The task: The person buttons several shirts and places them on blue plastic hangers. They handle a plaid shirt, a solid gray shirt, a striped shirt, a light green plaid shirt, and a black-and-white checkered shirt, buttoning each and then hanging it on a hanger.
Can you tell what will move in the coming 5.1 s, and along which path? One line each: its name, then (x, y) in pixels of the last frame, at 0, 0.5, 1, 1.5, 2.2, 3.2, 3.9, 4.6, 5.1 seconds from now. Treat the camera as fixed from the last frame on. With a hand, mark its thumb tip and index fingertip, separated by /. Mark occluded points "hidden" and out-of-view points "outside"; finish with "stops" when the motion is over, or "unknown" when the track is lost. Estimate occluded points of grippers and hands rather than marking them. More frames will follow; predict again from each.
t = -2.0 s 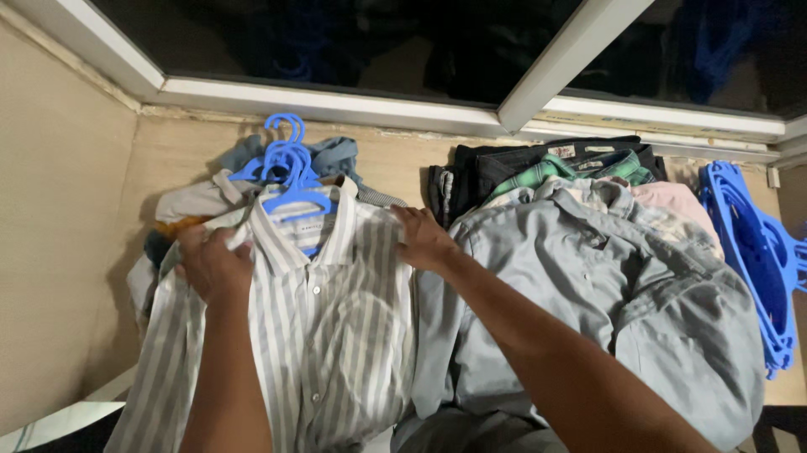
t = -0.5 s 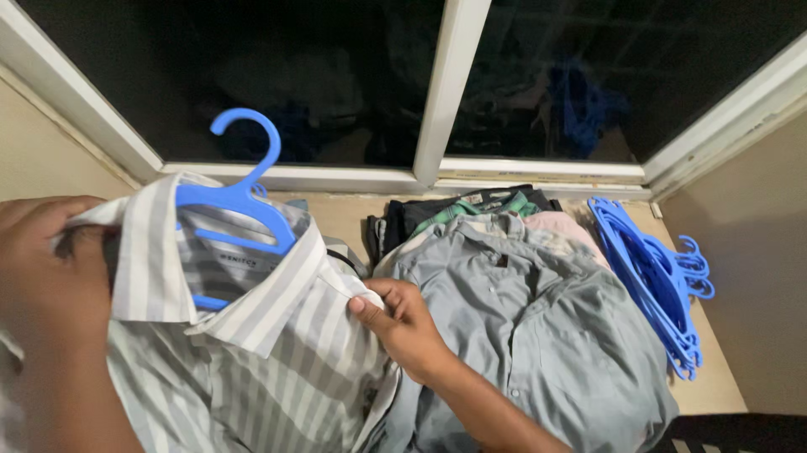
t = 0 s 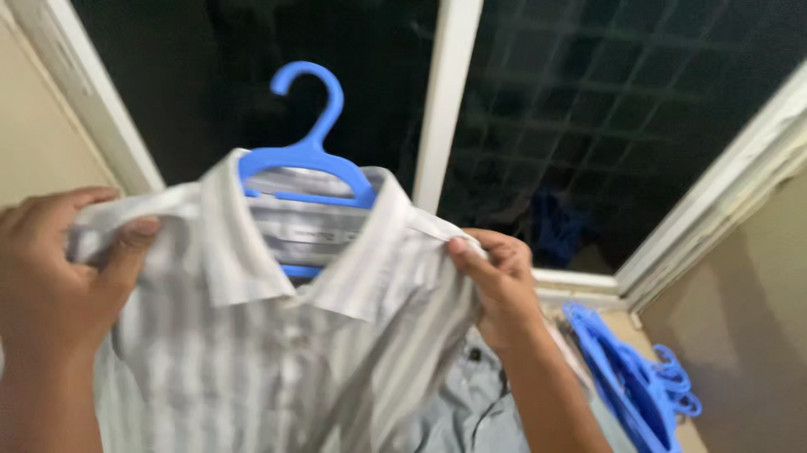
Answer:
gray and white striped shirt: (284, 352) (433, 313) (523, 318) (487, 359) (499, 362) (499, 378) (499, 394) (499, 384) (499, 386)
blue plastic hanger: (306, 174) (499, 107) (533, 231) (489, 262) (511, 264) stops
left hand: (161, 224)/(104, 208) (281, 151)/(268, 160) (371, 272)/(374, 264) (433, 296)/(426, 269) (480, 375)/(478, 363) (500, 316)/(497, 316) (495, 328)/(489, 328) (486, 304)/(484, 311) (497, 336)/(484, 328)
right hand: (450, 243)/(441, 240) (721, 194)/(685, 194) (735, 295)/(745, 302) (575, 304)/(585, 286) (524, 392)/(529, 380) (501, 327)/(502, 331) (503, 334)/(502, 335) (488, 340)/(496, 347) (490, 347)/(498, 342)

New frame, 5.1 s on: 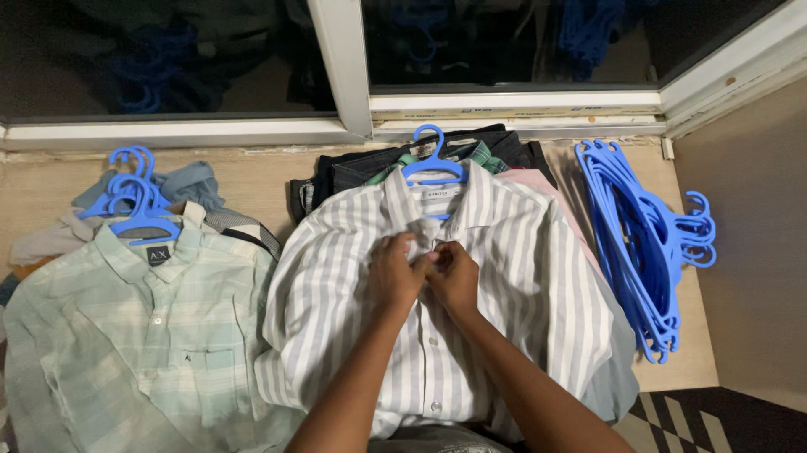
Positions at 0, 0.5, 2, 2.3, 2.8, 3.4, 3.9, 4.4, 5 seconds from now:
left hand: (429, 253)/(412, 244) (417, 249)/(415, 248) (412, 271)/(417, 268) (402, 250)/(404, 247) (394, 289)/(397, 280) (420, 304)/(418, 298) (413, 308)/(418, 306) (415, 304)/(418, 302) (405, 291)/(405, 283)
right hand: (424, 262)/(436, 252) (430, 257)/(438, 261) (431, 277)/(429, 283) (448, 266)/(443, 268) (411, 310)/(430, 314) (434, 299)/(431, 305) (437, 311)/(431, 308) (428, 292)/(424, 302) (474, 323)/(476, 310)

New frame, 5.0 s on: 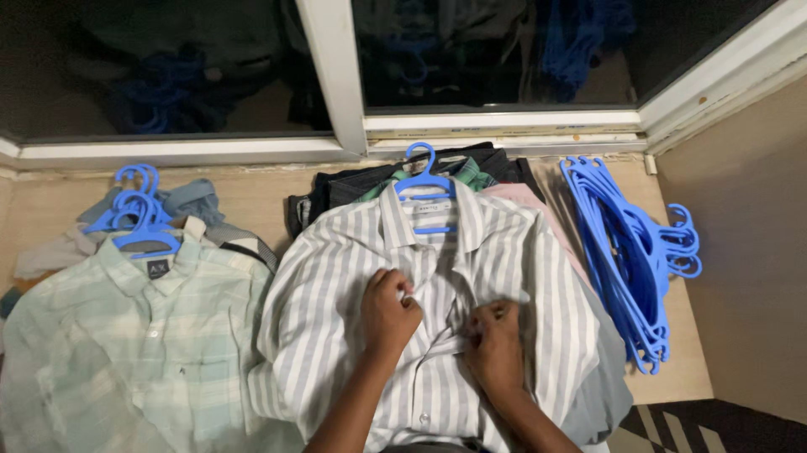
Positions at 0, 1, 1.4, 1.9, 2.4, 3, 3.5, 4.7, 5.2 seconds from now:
gray and white striped shirt: (429, 321) (424, 318) (427, 304) (427, 304) (427, 304) (427, 304) (427, 304) (427, 304) (401, 321)
blue plastic hanger: (425, 184) (413, 204) (472, 207) (566, 192) (599, 257) (588, 240) (585, 238) (619, 233) (592, 253)
left hand: (404, 301)/(404, 293) (387, 241)/(398, 230) (436, 235)/(456, 225) (545, 233)/(570, 219) (564, 274)/(573, 249) (510, 260)/(516, 240) (496, 260)/(503, 237) (428, 249)/(428, 236) (356, 251)/(339, 263)
right hand: (472, 334)/(474, 321) (495, 275)/(542, 238) (557, 249)/(526, 246) (658, 282)/(641, 274) (628, 327)/(623, 327) (559, 273)/(588, 252) (575, 264)/(587, 259) (602, 237)/(612, 226) (483, 247)/(502, 252)

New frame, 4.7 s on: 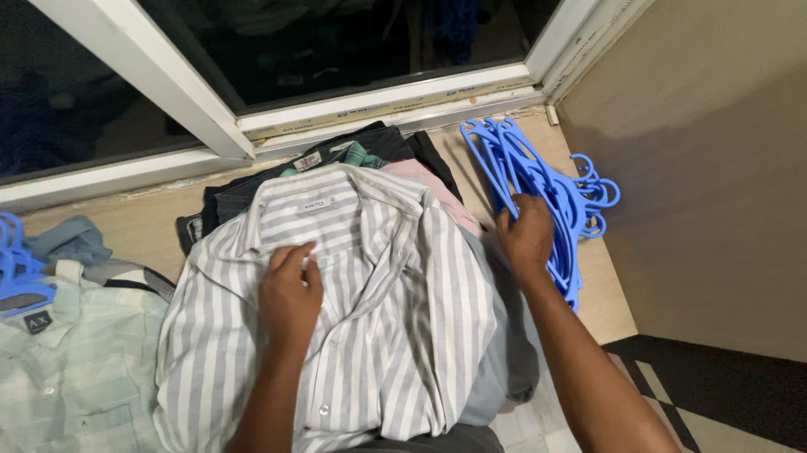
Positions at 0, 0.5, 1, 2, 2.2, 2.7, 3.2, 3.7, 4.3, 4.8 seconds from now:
gray and white striped shirt: (334, 315) (300, 341) (289, 345) (303, 357) (287, 380) (360, 406) (364, 410) (322, 390) stops
blue plastic hanger: (540, 201) (518, 226) stops
left hand: (312, 261)/(312, 247) (246, 276)/(235, 291) (239, 252)/(228, 230) (197, 445)/(203, 430) (203, 449)/(167, 429) outside outside outside outside outside
right hand: (506, 211)/(513, 199) (377, 246)/(401, 247) (303, 257)/(292, 227) (383, 415)/(403, 400) (378, 426)/(403, 405) (519, 423)/(542, 391) (522, 447)/(530, 424) (364, 430)/(361, 406) outside (39, 413)/(22, 382)

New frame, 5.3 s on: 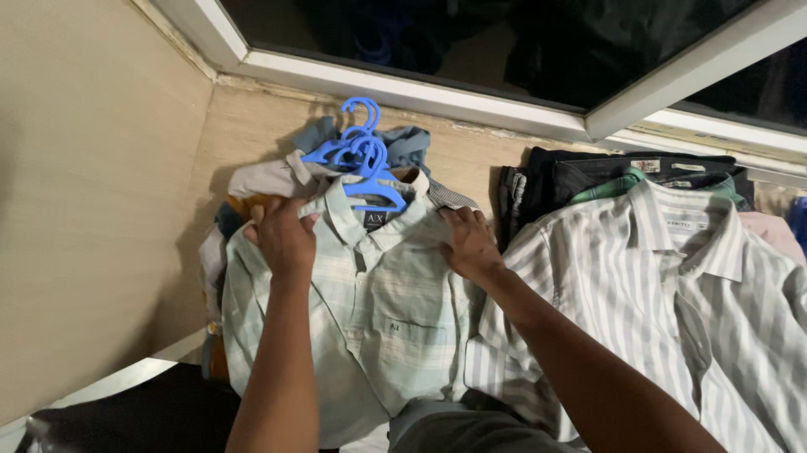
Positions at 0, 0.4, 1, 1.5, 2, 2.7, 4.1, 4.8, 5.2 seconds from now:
light green plaid shirt: (353, 315) (355, 331) hidden hidden hidden outside outside (767, 377) (759, 376)
blue plastic hanger: (372, 193) (354, 191) (299, 253) hidden hidden outside (687, 206) stops
left hand: (312, 220)/(305, 201) (268, 217)/(250, 220) outside unknown
right hand: (442, 248)/(443, 210) (432, 232)/(457, 235) (568, 443)/(564, 417) unknown

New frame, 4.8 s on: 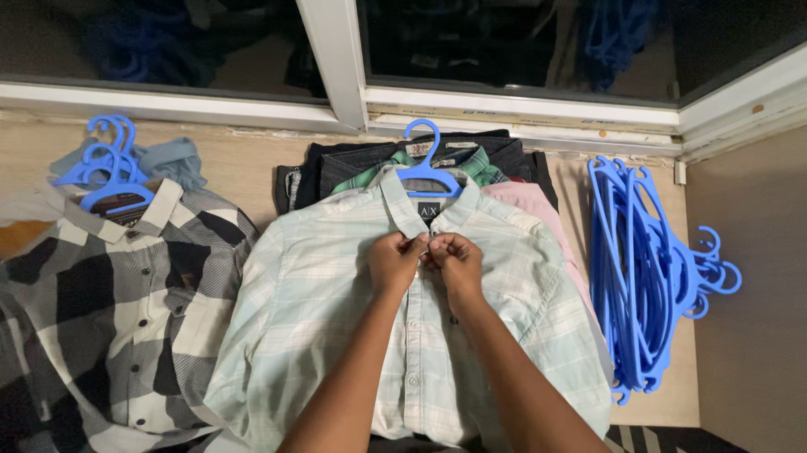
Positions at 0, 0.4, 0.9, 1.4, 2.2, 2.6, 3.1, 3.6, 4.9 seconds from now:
left hand: (428, 235)/(420, 246) (427, 239)/(418, 247) (429, 240)/(421, 245) (415, 232)/(418, 246) (404, 268)/(409, 271) (406, 276)/(409, 279) (416, 286)/(414, 287) (414, 296)/(413, 291) (398, 311)/(397, 309)
right hand: (433, 243)/(431, 245) (439, 247)/(436, 245) (439, 239)/(432, 249) (449, 241)/(439, 252) (420, 290)/(435, 288) (420, 293)/(433, 294) (431, 286)/(426, 288) (425, 288)/(424, 296) (405, 351)/(418, 344)

